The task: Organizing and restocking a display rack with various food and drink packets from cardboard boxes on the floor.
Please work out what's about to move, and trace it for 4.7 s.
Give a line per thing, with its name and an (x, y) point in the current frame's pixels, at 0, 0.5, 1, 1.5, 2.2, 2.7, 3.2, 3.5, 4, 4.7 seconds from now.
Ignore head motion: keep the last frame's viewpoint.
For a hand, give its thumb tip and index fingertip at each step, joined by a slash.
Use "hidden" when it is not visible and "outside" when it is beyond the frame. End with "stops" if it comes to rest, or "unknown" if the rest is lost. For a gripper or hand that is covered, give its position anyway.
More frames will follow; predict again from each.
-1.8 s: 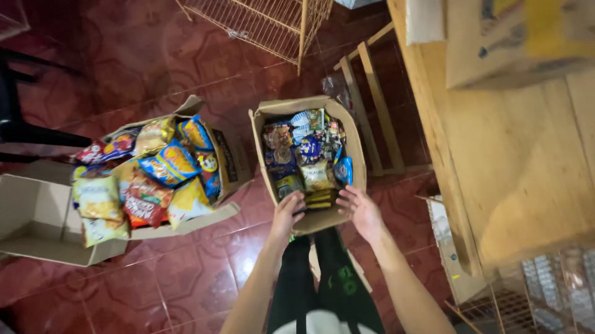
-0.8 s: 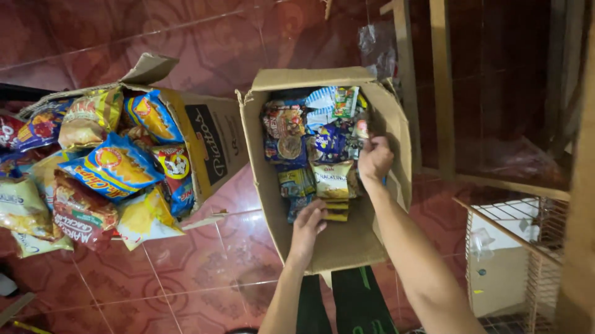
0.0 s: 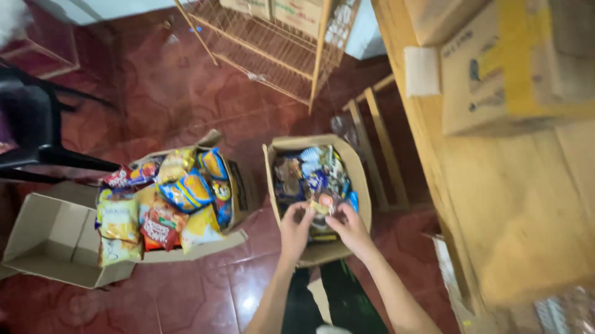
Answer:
brown Great Taste coffee sachet: (323, 207) (366, 253) (430, 310) outside outside outside outside outside outside outside
left hand: (312, 211)/(310, 206) (353, 253)/(350, 252) (443, 303)/(430, 299) outside outside outside outside outside outside outside
right hand: (327, 222)/(331, 218) (376, 265)/(375, 260) (441, 329)/(437, 327) outside outside outside outside outside outside outside

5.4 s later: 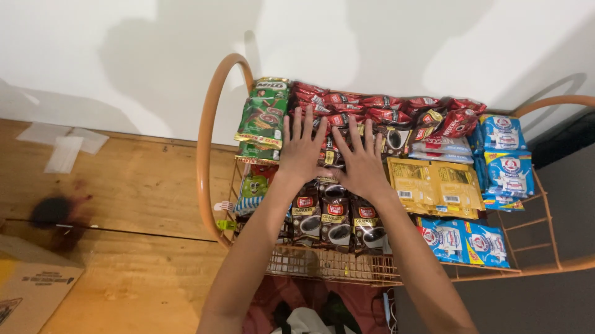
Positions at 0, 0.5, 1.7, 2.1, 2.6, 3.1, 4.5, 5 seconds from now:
left hand: (329, 177)/(324, 116) (330, 167)/(321, 118) (308, 184)/(309, 169) (261, 248)/(282, 232) outside outside outside outside
right hand: (329, 170)/(335, 125) (325, 167)/(336, 127) (339, 197)/(347, 176) (342, 257)/(332, 244) outside outside outside outside

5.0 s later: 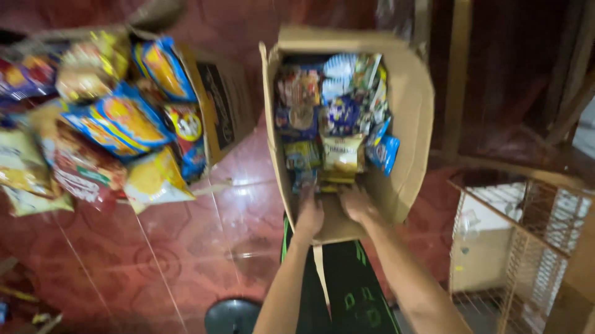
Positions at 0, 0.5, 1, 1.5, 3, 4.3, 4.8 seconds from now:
strip of yellow Champion sachets: (335, 184) (339, 190) (339, 216) (352, 293) outside outside outside
left hand: (319, 201)/(313, 184) (326, 219)/(324, 195) (335, 228)/(306, 193) (343, 279)/(295, 210) unknown
right hand: (344, 198)/(341, 194) (348, 195)/(349, 198) (360, 221)/(356, 221) (411, 291)/(395, 280) outside outside unknown

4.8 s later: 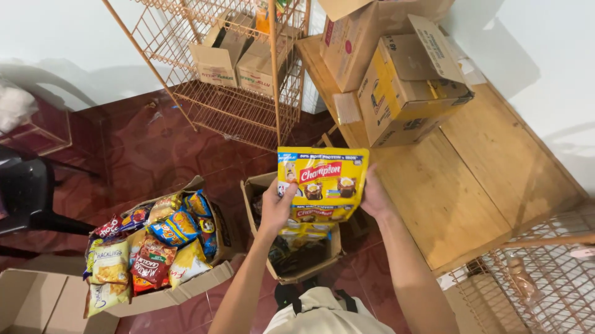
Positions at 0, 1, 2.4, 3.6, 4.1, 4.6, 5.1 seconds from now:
strip of yellow Champion sachets: (321, 186) (329, 195) (320, 206) (318, 185) (323, 179) (326, 184) (273, 184)
left hand: (295, 185)/(295, 176) (307, 194)/(295, 165) (323, 194)/(323, 186) (296, 200)/(292, 183) (302, 177)/(294, 166) (300, 180)/(296, 167) (220, 156)/(253, 163)
right hand: (363, 166)/(342, 163) (367, 163)/(364, 165) (337, 185)/(336, 189) (352, 174)/(343, 170) (354, 175)/(346, 169) (328, 246)/(327, 208) (316, 236)/(322, 221)

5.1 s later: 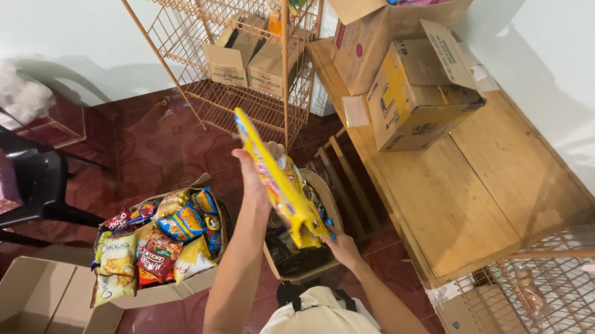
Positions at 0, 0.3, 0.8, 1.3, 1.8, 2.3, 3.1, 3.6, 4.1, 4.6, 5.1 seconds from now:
strip of yellow Champion sachets: (282, 186) (264, 201) (254, 207) (274, 216) (265, 191) (268, 207) (271, 214) (307, 209) (334, 207) (337, 221) (346, 249)
left hand: (233, 156)/(264, 164) (209, 155)/(243, 152) (199, 178)/(207, 165) (208, 199)/(213, 185) (260, 202)/(255, 166) (248, 198)/(257, 170) (267, 188)/(278, 174) (277, 177)/(281, 185) (312, 206)/(305, 189) (322, 222)/(322, 208) (319, 226)/(323, 218)
right hand: (322, 238)/(328, 224) (325, 239)/(332, 230) (353, 210)/(346, 200) (348, 188)/(346, 155) (272, 207)/(266, 158) (266, 294)/(259, 235) (284, 248)/(274, 229) (302, 224)/(317, 204) (362, 204)/(353, 194) (375, 215)/(360, 208) (371, 247)/(371, 228)

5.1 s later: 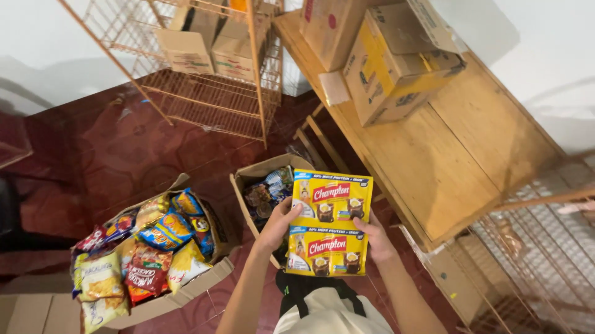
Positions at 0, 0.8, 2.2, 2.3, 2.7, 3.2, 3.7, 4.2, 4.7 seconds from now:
strip of yellow Champion sachets: (329, 224) (377, 266) outside outside outside outside outside outside outside
left hand: (300, 205)/(303, 197) (369, 230)/(374, 233) outside outside outside outside outside outside outside
right hand: (354, 218)/(351, 200) (414, 274)/(408, 252) outside outside outside outside outside outside outside

